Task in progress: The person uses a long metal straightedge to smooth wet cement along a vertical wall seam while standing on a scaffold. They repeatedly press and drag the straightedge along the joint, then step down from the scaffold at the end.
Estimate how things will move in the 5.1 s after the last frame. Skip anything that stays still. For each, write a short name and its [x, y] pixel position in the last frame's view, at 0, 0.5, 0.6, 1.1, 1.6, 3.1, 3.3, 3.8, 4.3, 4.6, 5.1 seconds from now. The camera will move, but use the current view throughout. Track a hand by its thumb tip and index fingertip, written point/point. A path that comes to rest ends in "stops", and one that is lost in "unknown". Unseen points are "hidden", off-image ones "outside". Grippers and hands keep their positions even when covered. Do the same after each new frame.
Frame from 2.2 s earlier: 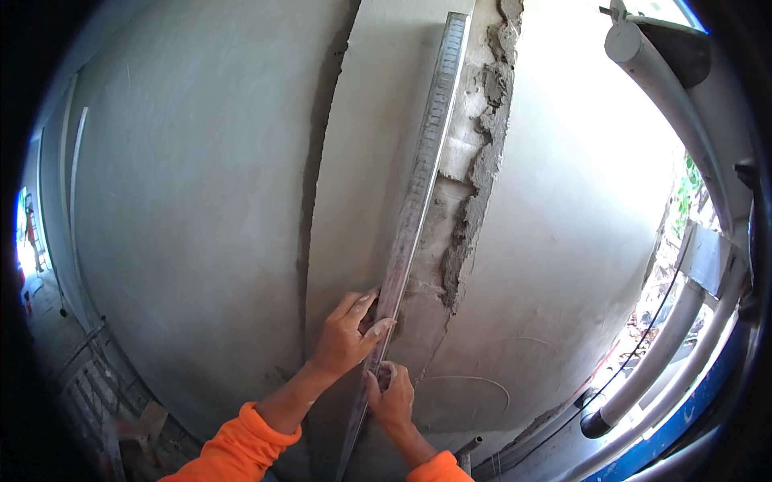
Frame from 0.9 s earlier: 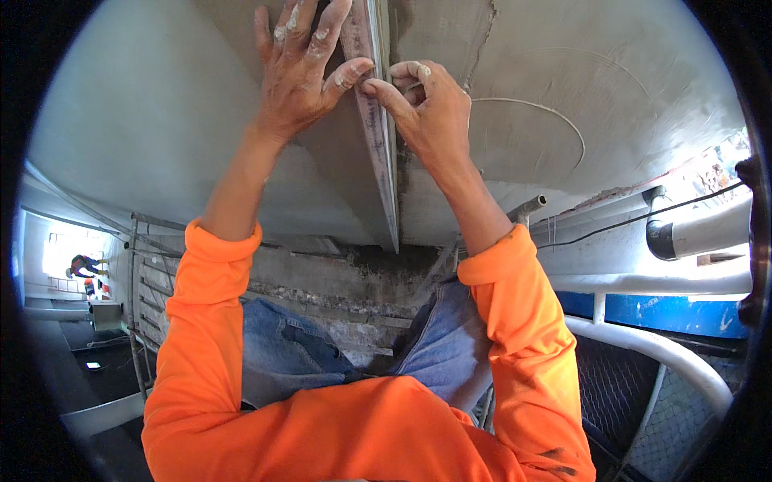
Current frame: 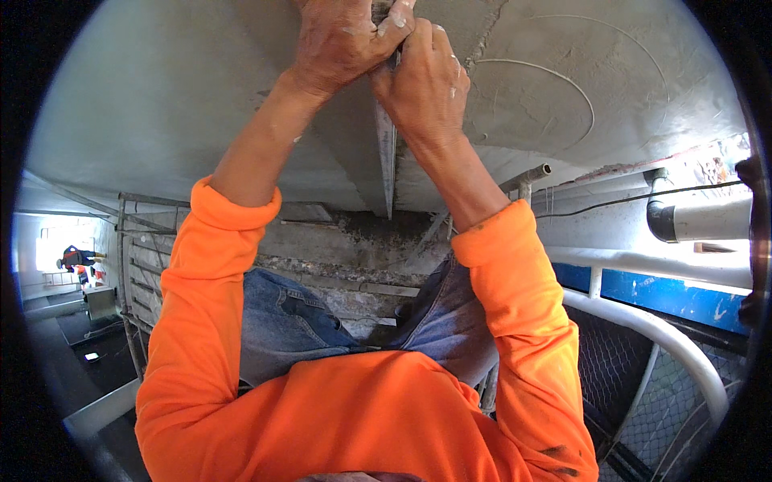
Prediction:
long metal straightedge: [385, 133] [388, 129] [388, 130] [388, 128] outside hidden hidden hidden hidden hidden hidden
right hand: [379, 53]/[405, 37] [379, 46]/[406, 30] [378, 47]/[407, 31] [378, 42]/[409, 28] [372, 45]/[407, 33] outside outside unknown

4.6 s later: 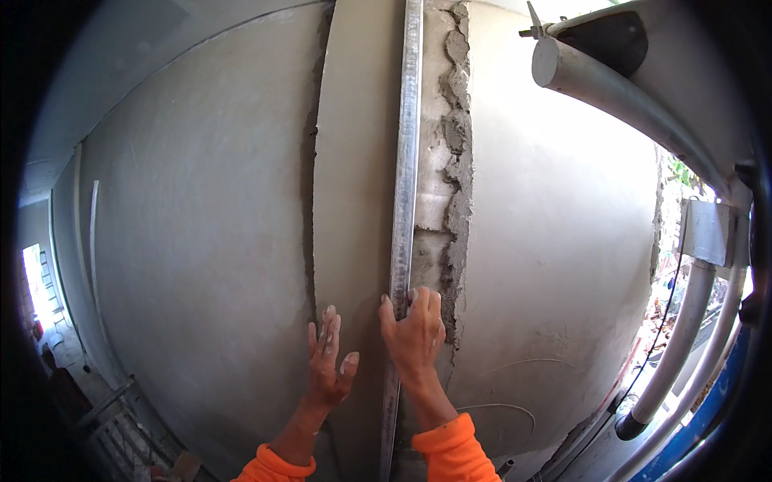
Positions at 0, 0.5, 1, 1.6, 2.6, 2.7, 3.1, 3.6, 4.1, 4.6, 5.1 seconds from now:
long metal straightedge: [402, 241] [402, 280] [396, 353] [438, 327] [438, 326] [439, 326] [436, 363] [433, 368] stops
left hand: [353, 355]/[334, 316] [362, 352]/[339, 311] [408, 362]/[381, 335] [435, 363]/[405, 327] [443, 369]/[407, 327] [442, 369]/[406, 326] [408, 351]/[376, 310] [352, 344]/[350, 340] [337, 344]/[333, 352] [332, 344]/[330, 345] [325, 344]/[327, 339]
right hand: [388, 300]/[413, 295] [391, 298]/[415, 294] [398, 289]/[424, 281] [414, 415]/[433, 399] [410, 408]/[424, 398] [410, 408]/[425, 400] [407, 404]/[429, 407] [406, 402]/[430, 406] stops

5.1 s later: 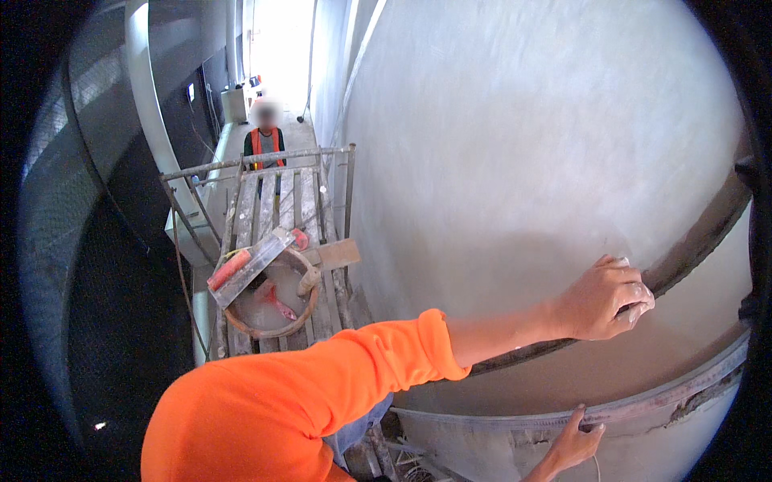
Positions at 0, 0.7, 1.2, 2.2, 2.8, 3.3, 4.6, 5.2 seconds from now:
long metal straightedge: [627, 408] [630, 406] [631, 409] [642, 424] [639, 427] [632, 425] [601, 433] [597, 435]
left hand: [638, 311]/[643, 309] [637, 312]/[639, 311] [637, 313]/[639, 310] [622, 445]/[642, 409] [616, 449]/[634, 415] [608, 449]/[624, 414] [660, 269]/[654, 183] [624, 303]/[631, 273]
right hand: [586, 406]/[593, 422] [588, 405]/[595, 423] [588, 409]/[595, 424] [553, 423]/[562, 435] [544, 423]/[559, 433] [535, 418]/[548, 432] [524, 421]/[544, 429] [520, 421]/[538, 430]

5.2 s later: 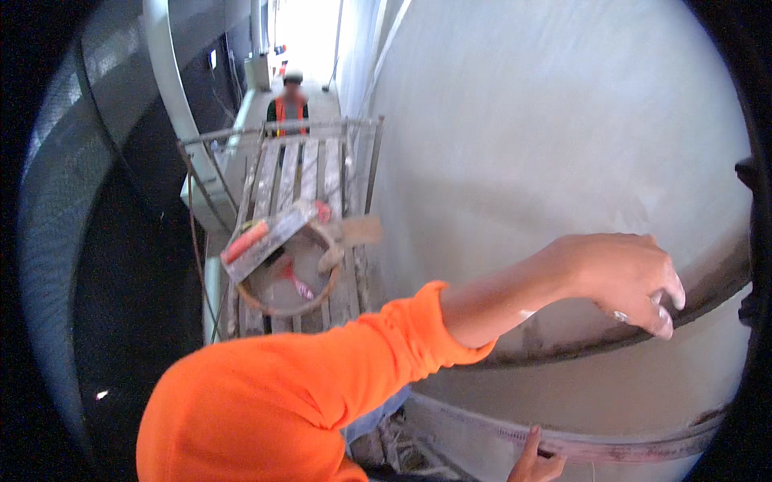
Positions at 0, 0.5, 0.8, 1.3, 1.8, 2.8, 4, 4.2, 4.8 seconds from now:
left hand: [665, 331]/[673, 299] [638, 379]/[658, 335] [647, 365]/[658, 349] [640, 359]/[634, 350] [624, 285]/[619, 288] [590, 99]/[588, 96] [670, 420]/[686, 376] [646, 453]/[655, 420] outside/[635, 446]
right hand: [534, 427]/[549, 437] [533, 425]/[547, 438] [533, 426]/[544, 441] [534, 426]/[543, 442] [533, 426]/[546, 439] [534, 424]/[540, 442] [529, 425]/[543, 437] [528, 425]/[538, 436] [523, 425]/[530, 439]

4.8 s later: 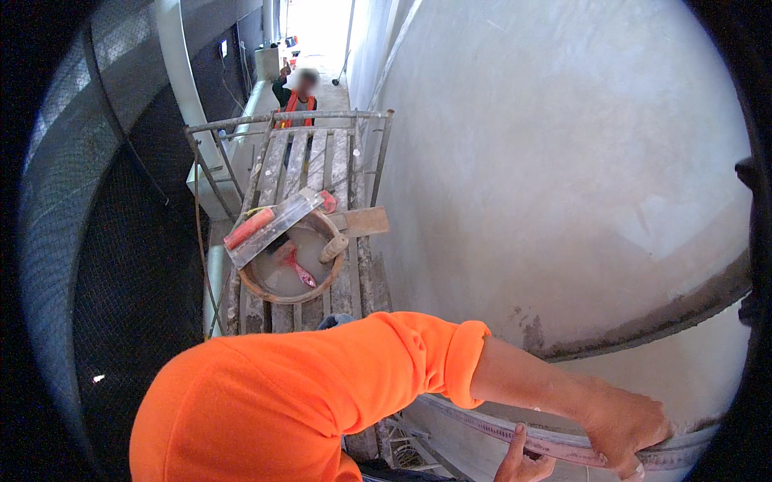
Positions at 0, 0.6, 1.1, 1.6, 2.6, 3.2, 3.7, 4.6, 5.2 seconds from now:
long metal straightedge: [587, 451] [592, 418] [591, 414] [588, 410] [589, 413] [587, 424] [585, 428] stops
left hand: outside/[633, 450] [657, 437]/[674, 384] [658, 430]/[673, 379] [659, 430]/[676, 378] [655, 429]/[677, 376] [652, 442]/[672, 398] [648, 448]/[663, 408] [648, 455]/[660, 416] [649, 464]/[658, 425]
right hand: [521, 424]/[527, 439] [538, 442]/[548, 432] [548, 445]/[546, 442] [547, 436]/[539, 449] [545, 438]/[540, 436] [536, 436]/[538, 442] [537, 440]/[540, 437] [535, 441]/[535, 441] [542, 440]/[539, 443]

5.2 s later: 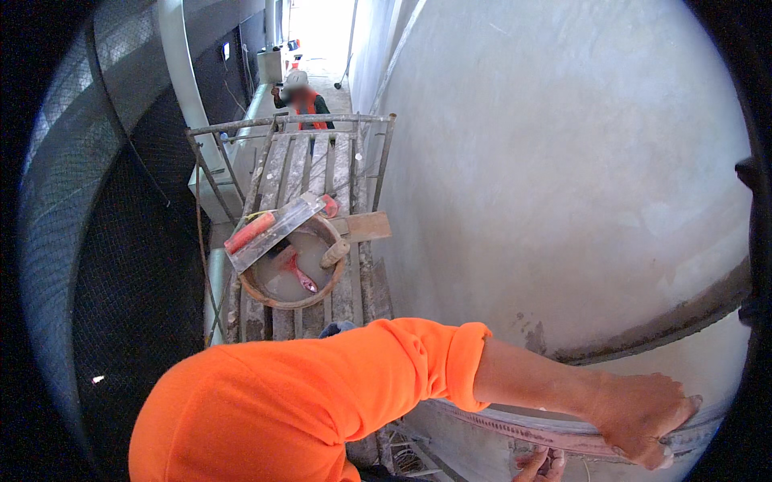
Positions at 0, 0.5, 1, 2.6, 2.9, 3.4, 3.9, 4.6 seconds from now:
long metal straightedge: [585, 440] [583, 443] [576, 451] [583, 466] [583, 473] [661, 420] [691, 364] [710, 351]
left hand: [651, 471]/[661, 432] [650, 480]/[657, 442] outside/[649, 452] outside/[644, 461] outside/[640, 470] [663, 442]/[676, 413] [660, 452]/[662, 409] [689, 422]/[685, 407]
right hand: [544, 447]/[541, 450] [554, 451]/[542, 452] [528, 452]/[528, 456] [528, 450]/[536, 457] [529, 457]/[536, 463] [525, 445]/[537, 449] [528, 440]/[542, 440] [519, 432]/[529, 430]

